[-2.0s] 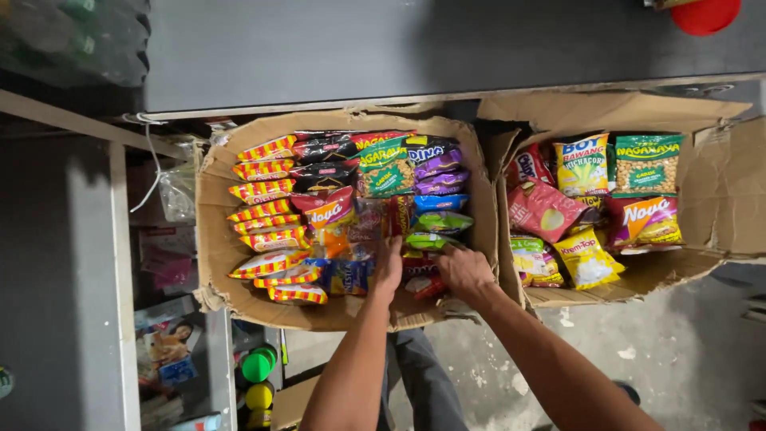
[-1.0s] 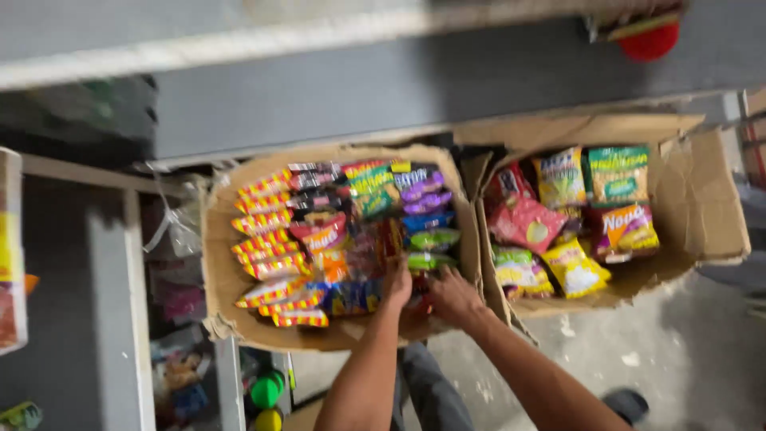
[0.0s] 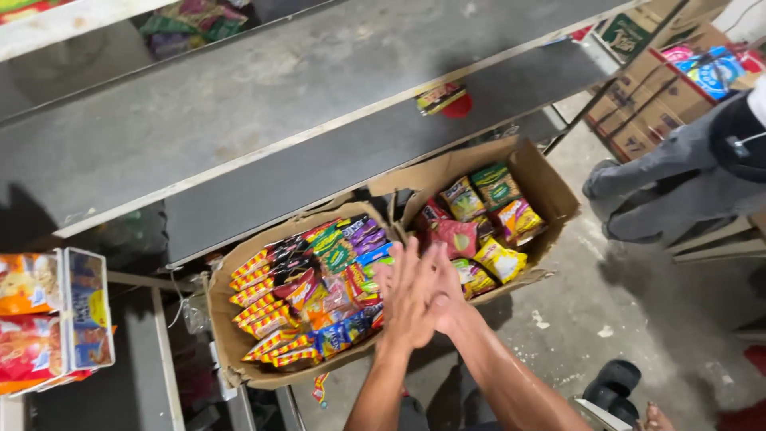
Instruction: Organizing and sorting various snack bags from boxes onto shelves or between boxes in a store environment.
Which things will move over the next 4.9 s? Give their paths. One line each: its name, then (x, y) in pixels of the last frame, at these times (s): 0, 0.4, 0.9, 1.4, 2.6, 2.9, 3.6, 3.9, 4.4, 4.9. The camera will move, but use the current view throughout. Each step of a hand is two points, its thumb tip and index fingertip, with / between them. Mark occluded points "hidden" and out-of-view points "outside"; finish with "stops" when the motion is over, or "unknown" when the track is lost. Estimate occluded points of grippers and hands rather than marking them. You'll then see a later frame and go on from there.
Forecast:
red Chippy snack bag: (432, 215) (432, 215) (432, 215) (432, 215) (423, 229) (424, 239) (487, 248) (506, 245) (511, 277) (451, 316)
left hand: (451, 296)/(435, 247) (408, 263)/(375, 240) (471, 284)/(457, 273) (457, 262)/(455, 260) (432, 265)/(421, 262) (438, 271)/(429, 270) (481, 266)/(463, 234) (516, 266)/(497, 239) (529, 300)/(499, 276) (450, 308)/(440, 301)
right hand: (445, 243)/(391, 247) (567, 207)/(512, 219) (554, 220)/(531, 225) (524, 238)/(518, 241) (437, 239)/(434, 230) (430, 251)/(425, 248) (508, 244)/(506, 242) (528, 254)/(519, 221) (528, 285)/(514, 271) (472, 323)/(457, 299)

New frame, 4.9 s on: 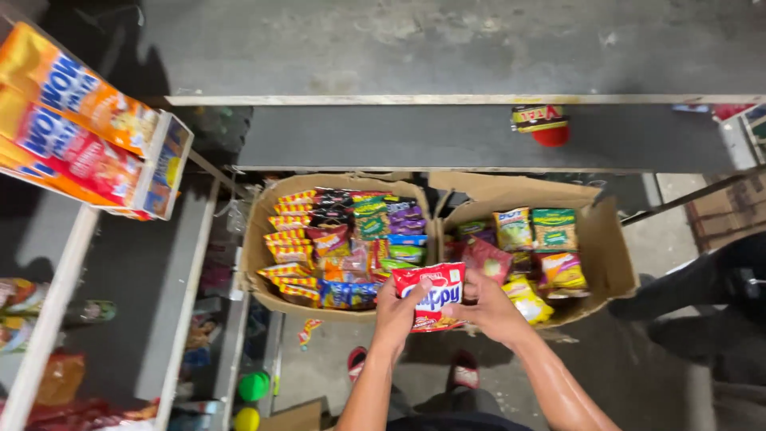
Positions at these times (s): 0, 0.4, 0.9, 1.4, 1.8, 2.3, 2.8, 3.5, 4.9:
red Chippy snack bag: (430, 297) (361, 278) (353, 258) (369, 217) (351, 220) (342, 241) (360, 256) (367, 240) (360, 240)
left hand: (429, 285)/(424, 276) (339, 255)/(345, 258) (312, 221)/(329, 238) (283, 219)/(290, 211) (315, 227)/(306, 200) (323, 242)/(322, 231) (350, 250)/(346, 241) (360, 252)/(344, 241) (358, 244)/(351, 220)
right hand: (444, 309)/(441, 282) (372, 300)/(372, 285) (347, 262)/(347, 247) (368, 220)/(369, 208) (349, 221)/(354, 201) (339, 240)/(349, 226) (362, 257)/(377, 246) (358, 249)/(360, 243) (390, 241)/(350, 235)

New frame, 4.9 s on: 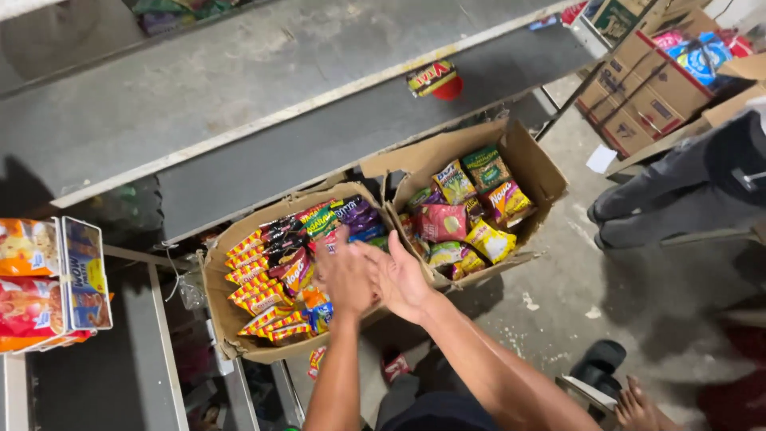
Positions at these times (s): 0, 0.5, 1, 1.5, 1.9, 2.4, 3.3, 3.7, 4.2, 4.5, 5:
green Nagaraya nut bag: (486, 169) (486, 169) (486, 169) (486, 169) (486, 169) (486, 169) (557, 211) (527, 260) (453, 317) (423, 314) (381, 273)
left hand: (360, 251)/(340, 230) (518, 261)/(499, 213) (476, 242)/(438, 226) (492, 258)/(495, 259) (480, 242)/(483, 245) (478, 204)/(479, 202) (552, 217)/(538, 210) (509, 264)/(503, 265) (432, 320)/(430, 312) (417, 320)/(396, 307) (382, 285)/(367, 271)
right hand: (395, 232)/(349, 244) (489, 212)/(438, 227) (560, 198)/(534, 213) (548, 240)/(540, 250) (524, 228)/(518, 223) (502, 200)/(504, 187) (561, 216)/(554, 203) (531, 270)/(517, 262) (454, 299)/(451, 307) (430, 297)/(423, 301) (383, 267)/(376, 254)

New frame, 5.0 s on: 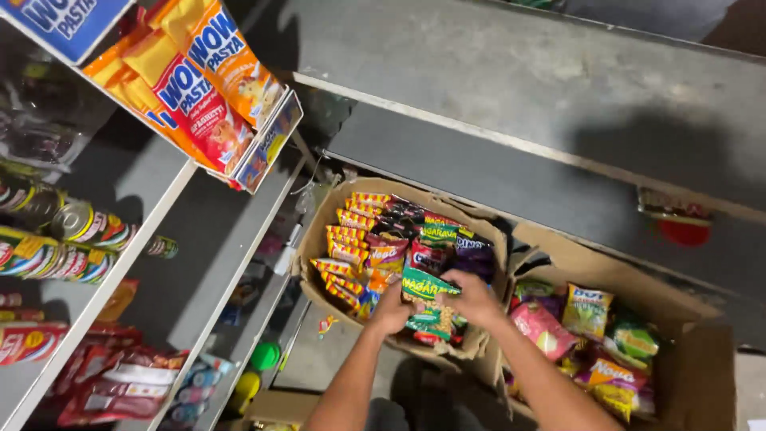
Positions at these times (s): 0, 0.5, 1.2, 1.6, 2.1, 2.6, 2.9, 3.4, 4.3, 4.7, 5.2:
green Nagaraya nut bag: (430, 302) (433, 226) (422, 237) (430, 235) (428, 224) (433, 229) stops
dark red Nova chip bag: (612, 384) (612, 384) (612, 384) (612, 384) (612, 384) (612, 384) (612, 384) (612, 384) (612, 384) (612, 384) (574, 357)
green Piattos chip bag: (634, 340) (634, 340) (634, 340) (634, 340) (634, 340) (634, 340) (634, 340) (634, 340) (634, 340) (634, 340) (604, 321)
left hand: (421, 311)/(421, 289) (418, 257)/(414, 229) (417, 268)/(421, 252) (420, 260)/(427, 252) (425, 252)/(428, 232) (491, 251)/(478, 261) (521, 293)/(504, 296) (564, 320)/(551, 318) (631, 332)/(614, 289) (572, 332)/(567, 322) (585, 361)/(559, 336)
right hand: (436, 298)/(440, 282) (445, 229)/(443, 214) (433, 237)/(431, 226) (436, 243)/(438, 244) (435, 245)/(440, 240) (488, 263)/(486, 265) (530, 308)/(525, 312) (601, 356)/(590, 356) (714, 345)/(704, 347) (675, 349)/(669, 344) (613, 343)/(634, 339)

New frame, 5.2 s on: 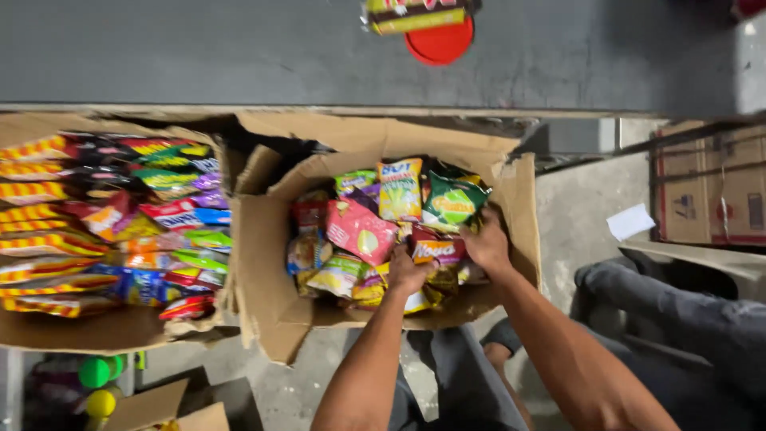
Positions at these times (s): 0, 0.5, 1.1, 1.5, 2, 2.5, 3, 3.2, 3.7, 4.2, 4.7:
dark red Nova chip bag: (437, 254) (437, 274) (326, 398) outside outside outside outside outside outside outside outside
green Piattos chip bag: (454, 201) (445, 220) (447, 308) outside outside outside hidden hidden outside outside outside
left hand: (436, 265)/(408, 244) (443, 291)/(418, 260) outside/(300, 399) outside outside outside unknown
right hand: (462, 229)/(487, 211) (454, 231)/(471, 224) (465, 307)/(457, 277) outside outside outside unknown

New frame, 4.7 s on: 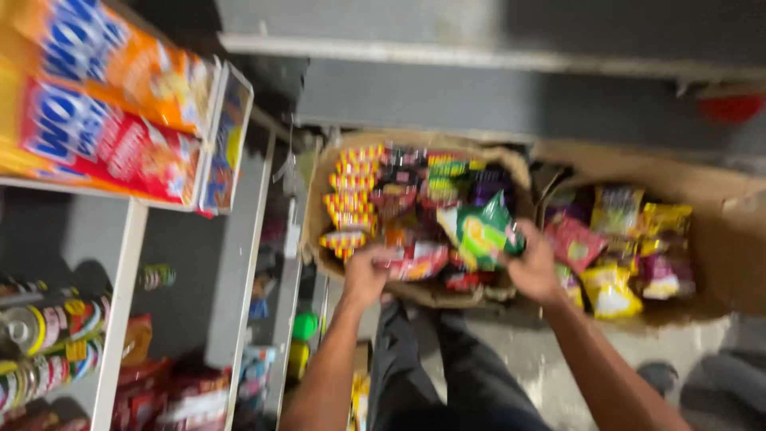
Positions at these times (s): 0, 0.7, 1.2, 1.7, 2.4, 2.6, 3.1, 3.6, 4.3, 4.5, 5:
dark red Nova chip bag: (413, 260) (410, 221) (413, 225) (405, 226) (405, 223) (402, 215) (395, 221) (393, 218) (396, 218) stops
green Piattos chip bag: (481, 233) (432, 222) (414, 224) (403, 233) (396, 239) stops
left hand: (388, 266)/(394, 248) (399, 214)/(402, 218) (398, 226)/(396, 217) (394, 218)/(391, 219) (387, 219)/(387, 215) (382, 213)/(385, 209) (388, 242)/(392, 229) (398, 236)/(398, 228) (390, 235)/(391, 228) (383, 242)/(387, 234) (346, 251)/(352, 233)
right hand: (493, 247)/(502, 225) (446, 244)/(451, 223) (430, 239)/(428, 226) (420, 253)/(420, 239) (419, 255)/(409, 234) (412, 240)/(404, 224) (403, 246)/(403, 228) (396, 216)/(398, 194) (402, 205)/(406, 192) (405, 238)/(407, 233) (363, 265)/(368, 265)

